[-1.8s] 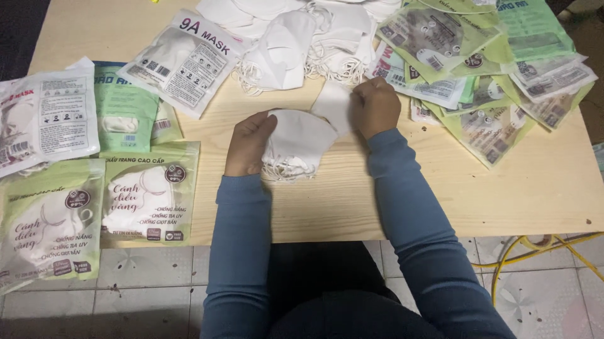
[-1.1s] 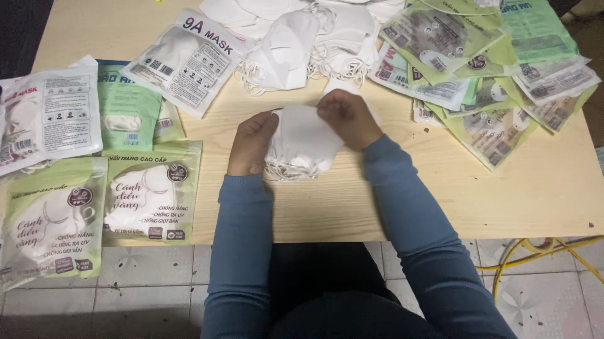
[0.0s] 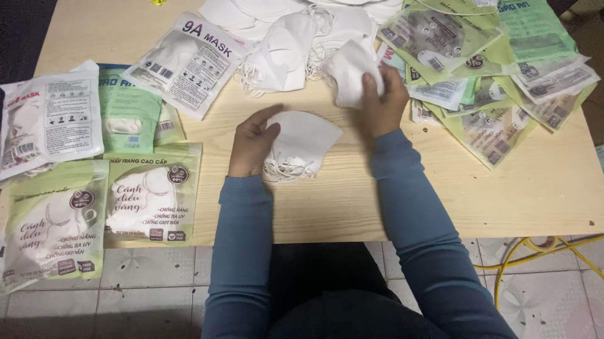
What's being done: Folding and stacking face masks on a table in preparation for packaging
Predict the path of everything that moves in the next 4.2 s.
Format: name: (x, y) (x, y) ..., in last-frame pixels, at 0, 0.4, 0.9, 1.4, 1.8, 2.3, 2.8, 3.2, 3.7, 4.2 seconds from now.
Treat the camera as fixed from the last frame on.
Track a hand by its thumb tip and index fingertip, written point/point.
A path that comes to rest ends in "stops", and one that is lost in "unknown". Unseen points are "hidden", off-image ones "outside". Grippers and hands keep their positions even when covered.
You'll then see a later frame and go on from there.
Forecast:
stack of white face masks: (298, 144) (298, 153) (296, 148) (297, 149) (326, 125) (340, 96) (338, 87) stops
stack of white face masks: hidden hidden hidden (250, 110) (257, 112) (282, 125) (282, 126) (295, 136) (293, 133) (290, 134)
white face mask: (352, 73) (309, 129) (300, 140) hidden hidden hidden hidden hidden hidden hidden
white face mask: hidden hidden hidden hidden hidden (337, 91) (309, 124) (300, 132) hidden hidden
left hand: (281, 128)/(280, 105) (279, 128)/(283, 116) (272, 122)/(274, 118) (217, 107)/(215, 99) (231, 98)/(229, 88) (250, 108)/(257, 103) (254, 110)/(264, 102) (271, 113)/(281, 105) (263, 114)/(270, 107) (259, 115)/(268, 109)
right hand: (369, 73)/(374, 74) (315, 118)/(318, 110) (323, 103)/(323, 100) (298, 141)/(309, 109) (329, 122)/(330, 93) (355, 87)/(355, 76) (322, 107)/(325, 98) (309, 117)/(312, 108) (349, 102)/(361, 76) (354, 99)/(360, 89)

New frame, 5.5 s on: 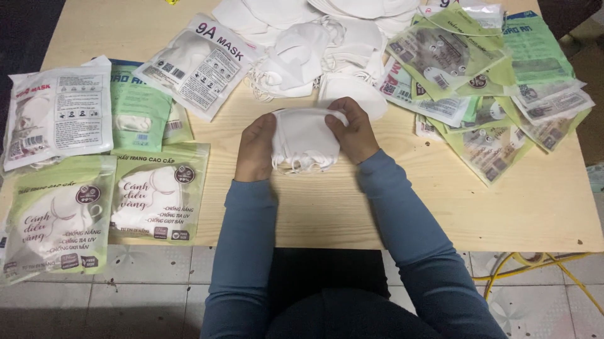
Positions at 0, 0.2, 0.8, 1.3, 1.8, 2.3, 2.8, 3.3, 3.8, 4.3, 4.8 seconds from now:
white face mask: hidden hidden hidden hidden hidden (344, 95) (344, 95) (345, 99) (325, 117) (311, 131) (299, 133)
left hand: (273, 115)/(282, 111) (276, 117)/(285, 114) (265, 115)/(273, 109) (276, 113)/(285, 107) (279, 115)/(282, 108) (278, 124)/(288, 110) (292, 131)/(294, 117) (288, 131)/(292, 120) (273, 109)/(286, 116) (265, 108)/(280, 117) (270, 108)/(282, 112)
right hand: (328, 117)/(331, 111) (326, 117)/(329, 110) (334, 112)/(339, 104) (322, 116)/(324, 112) (357, 99)/(372, 83) (353, 109)/(371, 83) (352, 109)/(369, 89) (362, 100)/(369, 95) (328, 113)/(340, 97) (317, 121)/(321, 106) (323, 109)/(317, 101)

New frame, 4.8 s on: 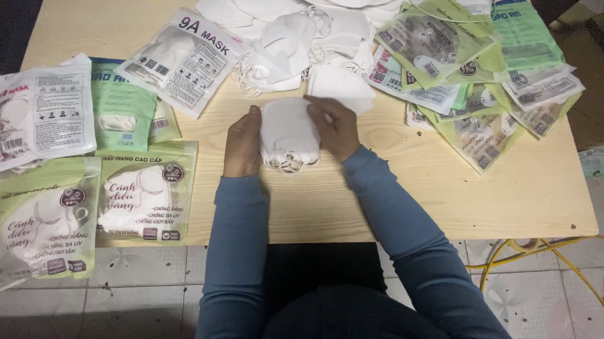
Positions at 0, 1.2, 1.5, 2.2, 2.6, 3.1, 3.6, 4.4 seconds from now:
white face mask: hidden (335, 89) (339, 82) (299, 134) hidden hidden hidden hidden
white face mask: hidden hidden hidden (329, 89) (332, 89) (313, 117) (299, 128) hidden
left hand: (258, 106)/(271, 109) (270, 122)/(268, 100) (266, 125)/(278, 116) (271, 119)/(276, 115) (270, 119)/(274, 111) (264, 114)/(271, 106) stops
right hand: (311, 105)/(306, 97) (346, 100)/(362, 78) (366, 75)/(369, 74) (347, 94)/(357, 74) (350, 100)/(363, 73) (331, 100)/(335, 92) (329, 98)/(328, 96) (346, 102)/(360, 86)

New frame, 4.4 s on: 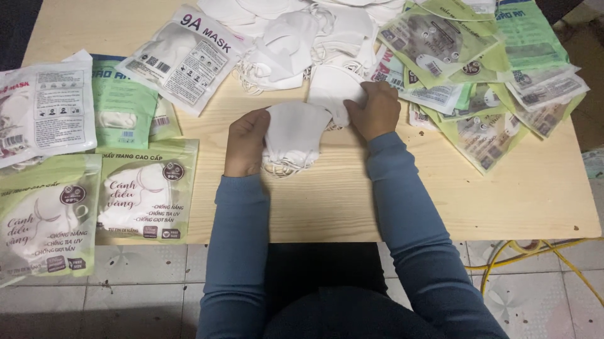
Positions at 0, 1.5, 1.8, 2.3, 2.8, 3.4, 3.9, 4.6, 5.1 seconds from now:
white face mask: hidden (335, 88) (334, 90) (329, 97) (302, 128) hidden hidden hidden hidden
white face mask: hidden hidden hidden hidden (338, 81) (327, 101) (297, 132) hidden hidden
white face mask: hidden hidden hidden hidden hidden hidden (340, 83) (333, 90) (308, 123)
left hand: (266, 114)/(273, 106) (268, 115)/(274, 107) (271, 117)/(277, 110) (271, 117)/(278, 110) (268, 112)/(277, 105) (269, 115)/(277, 107) (276, 116)/(280, 108) (270, 127)/(263, 101) (270, 111)/(277, 111)
right hand: (348, 101)/(363, 85) (349, 102)/(362, 79) (357, 95)/(362, 87) (353, 82)/(362, 74) (323, 106)/(326, 99) (351, 86)/(355, 82) (316, 112)/(316, 106) (359, 84)/(361, 84) (329, 102)/(332, 97)

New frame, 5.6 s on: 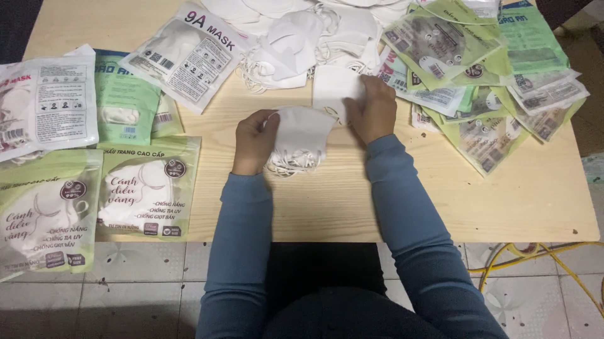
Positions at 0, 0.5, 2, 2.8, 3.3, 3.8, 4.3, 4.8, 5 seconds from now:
stack of white face masks: (299, 138) (298, 134) (295, 141) (303, 140) (302, 140) (293, 147) (291, 152) (298, 145) (302, 145)
white face mask: hidden (339, 85) (319, 113) (306, 132) hidden hidden hidden hidden hidden
white face mask: hidden hidden hidden (291, 43) (314, 71) (290, 141) (292, 147) (301, 139) hidden
left hand: (275, 117)/(279, 112) (268, 109)/(274, 101) (267, 111)/(273, 105) (281, 121)/(288, 110) (282, 121)/(289, 113) (277, 107)/(286, 116) (246, 101)/(280, 116) (283, 118)/(287, 119) (285, 120)/(288, 118)
right hand: (349, 100)/(362, 77) (369, 77)/(368, 81) (338, 91)/(340, 91) (309, 62)/(319, 65) (358, 52)/(361, 46) (297, 116)/(283, 98) (295, 137)/(291, 122) (301, 107)/(303, 106) (310, 94)/(299, 75)

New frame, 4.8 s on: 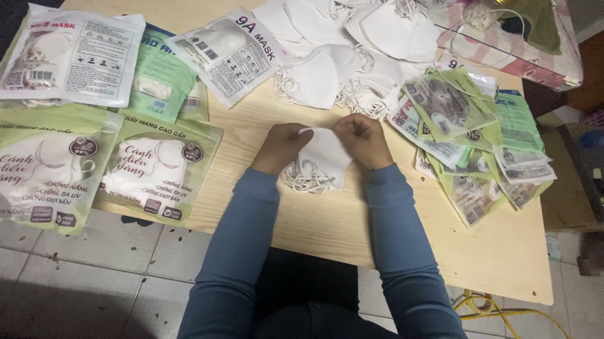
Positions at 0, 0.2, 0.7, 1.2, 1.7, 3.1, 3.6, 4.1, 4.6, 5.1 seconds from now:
white face mask: (319, 75) (319, 75) (325, 77) (349, 161) (335, 161) hidden hidden hidden hidden hidden
white face mask: hidden hidden hidden hidden hidden (335, 161) (279, 105) (289, 108) hidden hidden
white face mask: hidden hidden hidden hidden hidden (329, 76) (327, 78) (349, 74) (360, 165) (342, 161)
left hand: (311, 132)/(312, 134) (312, 134)/(313, 133) (310, 133)/(316, 132) (310, 125)/(309, 120) (319, 130)/(327, 132) (318, 137)/(327, 137) (257, 101)/(264, 96) (264, 102)/(271, 98) (322, 125)/(326, 117) (321, 131)/(333, 131)
right hand: (333, 126)/(334, 125) (338, 118)/(334, 99) (360, 86)/(353, 78) (347, 134)/(352, 116) (330, 136)/(334, 126) (329, 148)/(337, 123) (347, 114)/(341, 102) (389, 79)/(385, 76) (359, 138)/(368, 124) (340, 134)/(343, 128)

